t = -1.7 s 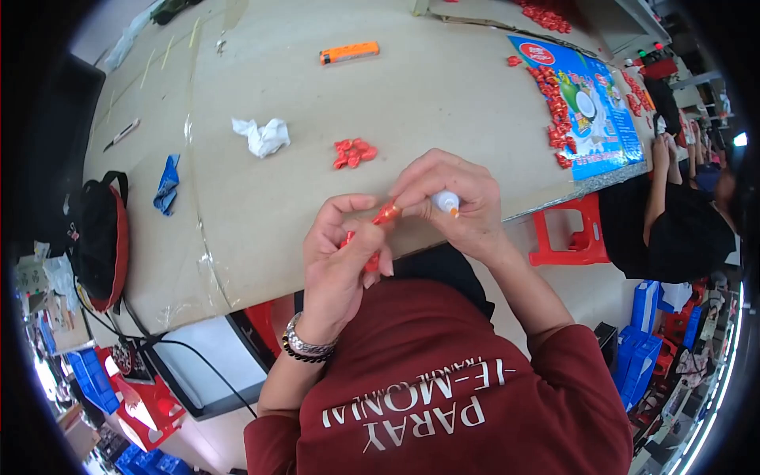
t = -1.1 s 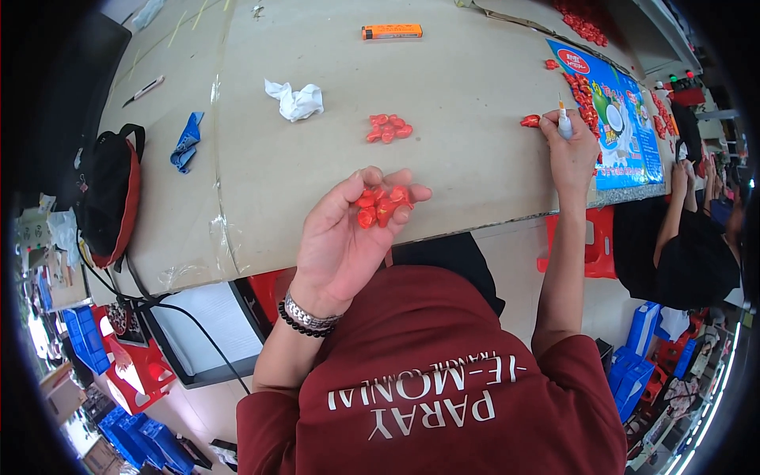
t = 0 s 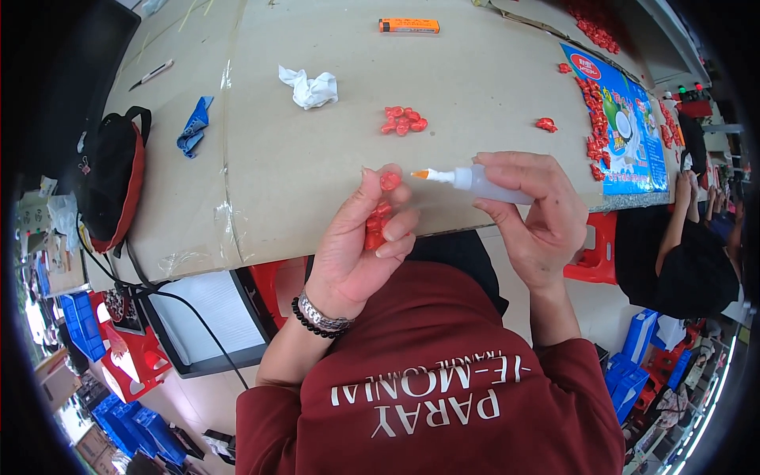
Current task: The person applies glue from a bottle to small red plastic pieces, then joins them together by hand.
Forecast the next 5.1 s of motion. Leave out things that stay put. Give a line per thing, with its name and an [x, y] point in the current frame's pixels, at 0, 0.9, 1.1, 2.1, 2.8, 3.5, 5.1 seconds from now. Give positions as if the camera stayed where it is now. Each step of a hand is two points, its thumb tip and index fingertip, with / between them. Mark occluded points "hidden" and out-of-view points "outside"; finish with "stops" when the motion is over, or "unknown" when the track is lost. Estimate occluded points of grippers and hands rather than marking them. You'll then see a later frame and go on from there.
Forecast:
small white glue bottle with orange nozzle: [481, 182] [457, 187] [456, 186] [459, 185] stops
left hand: [356, 169]/[391, 174] [360, 169]/[400, 176] [359, 170]/[399, 176] [362, 170]/[398, 180] [370, 177]/[395, 172] [378, 182]/[390, 177] [379, 186]/[379, 166]
right hand: [481, 198]/[495, 173] [479, 201]/[474, 185] [478, 201]/[474, 184] [481, 205]/[478, 184] [485, 205]/[482, 185] stops

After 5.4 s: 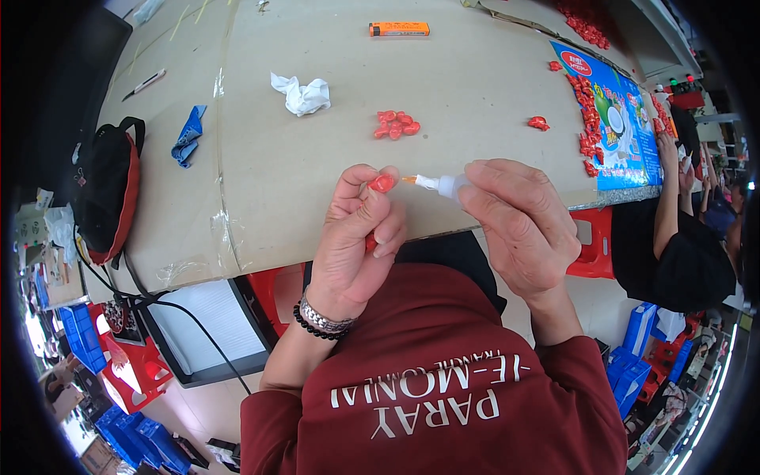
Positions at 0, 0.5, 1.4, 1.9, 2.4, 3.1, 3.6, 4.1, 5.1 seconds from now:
small white glue bottle with orange nozzle: [458, 188] [458, 189] [434, 124] [446, 147] [459, 137] [476, 154] [469, 172] [465, 179] [467, 178]
bunch of small red plastic pieces: [370, 241] [368, 240] [352, 227] [355, 237] [363, 239] [371, 237] [371, 228] [368, 219] [379, 240]
small red plastic body piece: [382, 183] [379, 182] [354, 182] [363, 182] [377, 183] [391, 184] [395, 194] [398, 196] [400, 184]
small rounded red plastic piece: hidden hidden [406, 129] [422, 144] [425, 141] [421, 171] [409, 188] [409, 190] [413, 180]
left hand: [375, 193]/[371, 171] [371, 191]/[367, 172] [331, 185]/[353, 178] [347, 189]/[365, 177] [358, 184]/[377, 178] [371, 185]/[388, 179] [387, 196]/[395, 189] [395, 198]/[397, 192] [368, 180]/[392, 199]

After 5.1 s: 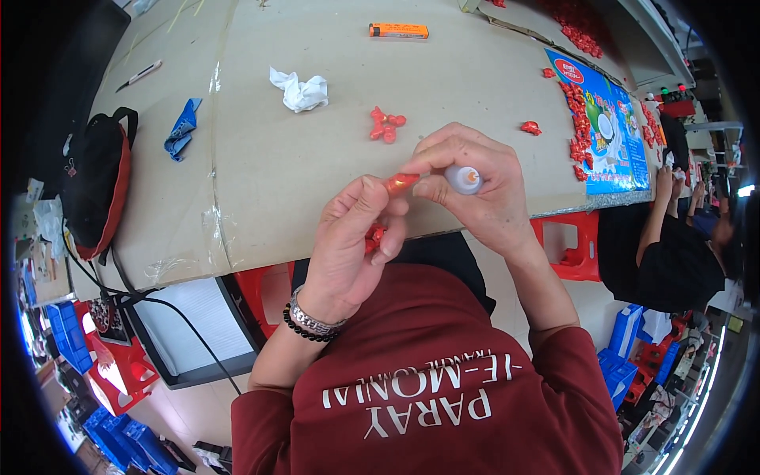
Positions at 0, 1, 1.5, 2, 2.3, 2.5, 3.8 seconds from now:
small white glue bottle with orange nozzle: [463, 178] [461, 193] [458, 195] [457, 196] [462, 188] [462, 180] [455, 186]
bunch of small red plastic pieces: [374, 237] [360, 216] [363, 216] [364, 216] [367, 218] [364, 216] [360, 228]
small rounded red plastic piece: [410, 179] [408, 191] [409, 193] [409, 194] [412, 190] [410, 184] [402, 193]
left hand: [366, 177]/[388, 198] [390, 194]/[389, 196] [394, 196]/[390, 198] stops
right hand: [416, 183]/[416, 167] [416, 194]/[422, 184] [418, 193]/[423, 188] [419, 194]/[422, 190] [424, 190]/[427, 184] [419, 187]/[419, 177] [410, 196]/[418, 190]

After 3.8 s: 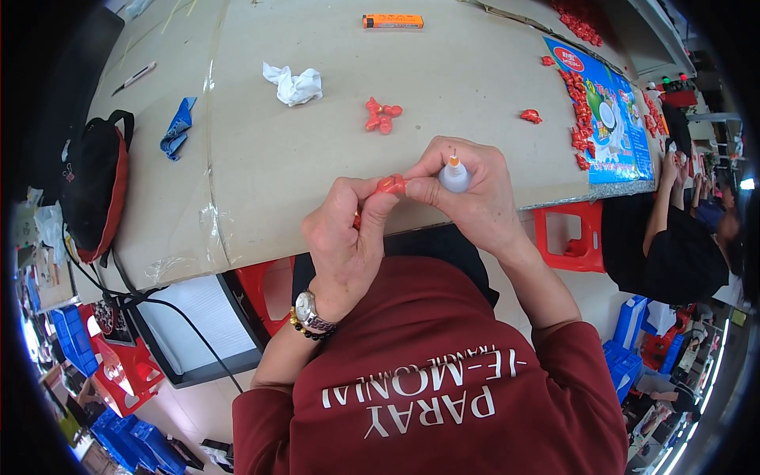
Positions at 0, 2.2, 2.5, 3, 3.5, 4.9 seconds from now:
small white glue bottle with orange nozzle: [454, 176] hidden [456, 190] [456, 191] [457, 188] [541, 111]
small red plastic body piece: [387, 185] [391, 198] [392, 197] [392, 198] [393, 195] [491, 103]
small rounded red plastic piece: [399, 184] [402, 197] [402, 196] [402, 196] [402, 193] [502, 104]
left hand: [390, 192]/[377, 193] [400, 202]/[384, 201] [400, 202]/[384, 199] [401, 201]/[385, 201] [402, 200]/[384, 199] [376, 167]/[390, 171]

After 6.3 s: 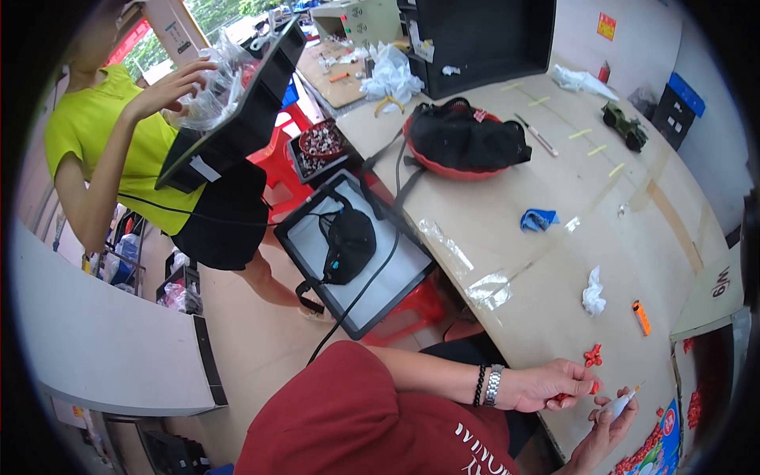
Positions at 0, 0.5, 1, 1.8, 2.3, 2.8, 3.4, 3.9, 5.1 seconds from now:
small white glue bottle with orange nozzle: [614, 410] [623, 415] [625, 414] [607, 416] [603, 411] [597, 411] stops
bunch of small red plastic pieces: [559, 398] [565, 407] [559, 411] [558, 384] [554, 381] stops
small red plastic body piece: [594, 387] [597, 399] [593, 403] [585, 371] [576, 369] stops
left hand: [594, 383]/[598, 388] [596, 392]/[598, 398] [594, 395]/[596, 401] [582, 361]/[587, 369] [574, 361]/[578, 368] [574, 361]/[583, 371] [574, 360]/[578, 374] stops
right hand: [609, 408]/[628, 390] [616, 414]/[634, 394] [619, 414]/[638, 394] [593, 418]/[617, 417] [594, 414]/[611, 412] [586, 411]/[601, 409] stops

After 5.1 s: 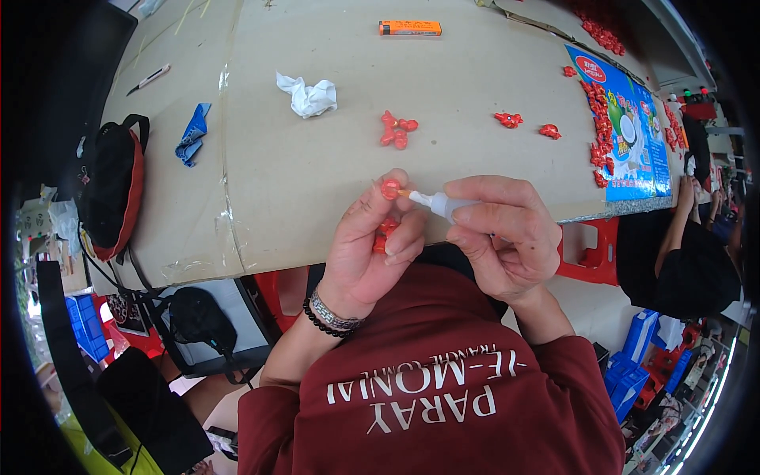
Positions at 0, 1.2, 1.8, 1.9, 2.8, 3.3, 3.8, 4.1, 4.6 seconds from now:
left hand: [375, 181]/[399, 187] [378, 183]/[396, 182] [378, 186]/[391, 179] [378, 186]/[391, 179] [382, 190]/[392, 177] [382, 189]/[385, 175] [382, 193]/[380, 179] [381, 193]/[378, 179] unknown
right hand: [449, 226]/[464, 211] [448, 223]/[463, 214] [447, 225]/[463, 217] [447, 225]/[463, 217] [448, 227]/[466, 220] [446, 231]/[467, 222] [448, 233]/[469, 228] stops

